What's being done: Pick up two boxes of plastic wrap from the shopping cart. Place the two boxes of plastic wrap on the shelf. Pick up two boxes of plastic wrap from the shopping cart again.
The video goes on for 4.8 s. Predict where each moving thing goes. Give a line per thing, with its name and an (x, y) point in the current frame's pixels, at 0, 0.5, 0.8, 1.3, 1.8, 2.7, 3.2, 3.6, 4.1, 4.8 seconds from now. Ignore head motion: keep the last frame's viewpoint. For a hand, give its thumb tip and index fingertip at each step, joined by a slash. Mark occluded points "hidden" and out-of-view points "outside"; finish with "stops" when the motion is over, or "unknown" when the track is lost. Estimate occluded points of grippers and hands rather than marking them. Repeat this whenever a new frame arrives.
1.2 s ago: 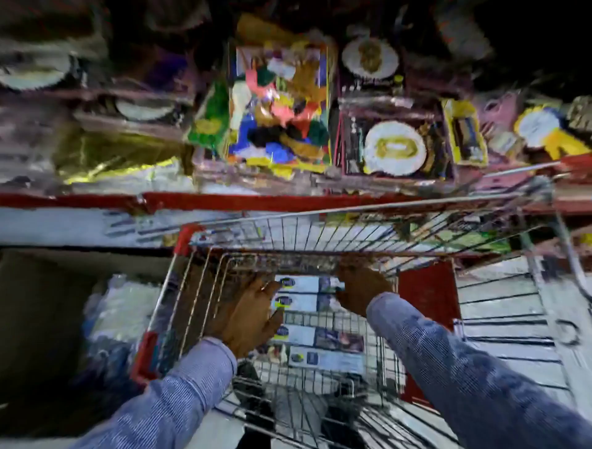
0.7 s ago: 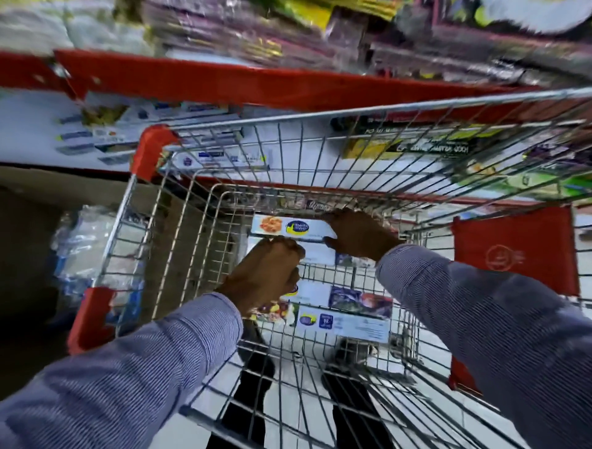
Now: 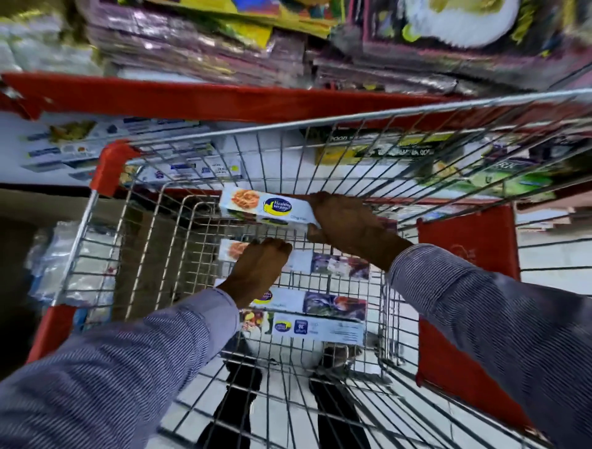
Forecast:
white plastic wrap box: (301, 213) outside hidden hidden hidden hidden hidden hidden hidden hidden
white plastic wrap box: (294, 258) (300, 182) hidden hidden hidden hidden hidden hidden hidden hidden
white plastic wrap box: (292, 301) (292, 301) (292, 301) (292, 301) (292, 301) (292, 301) (292, 301) (292, 301) (292, 301) (295, 285)
left hand: (259, 271)/(276, 256) (234, 287)/(264, 134) unknown

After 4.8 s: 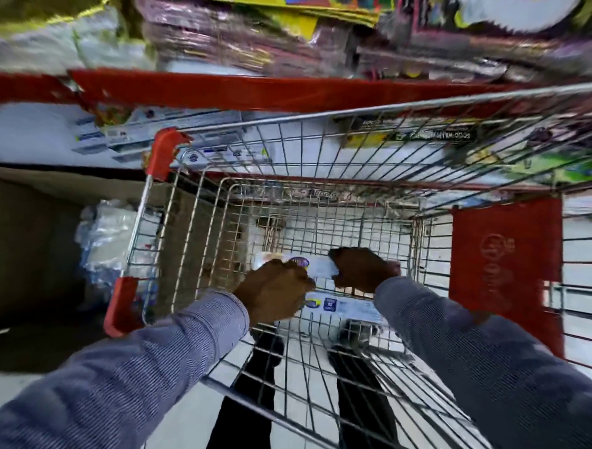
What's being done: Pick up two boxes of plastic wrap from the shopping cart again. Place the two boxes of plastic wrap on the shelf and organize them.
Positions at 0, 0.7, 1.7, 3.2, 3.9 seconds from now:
white plastic wrap box: (322, 267) (346, 174) hidden hidden hidden
white plastic wrap box: (319, 305) (324, 282) hidden hidden hidden
left hand: (295, 300)/(294, 298) (302, 291)/(311, 257) unknown
right hand: (334, 278)/(333, 254) (358, 207)/(363, 159) unknown

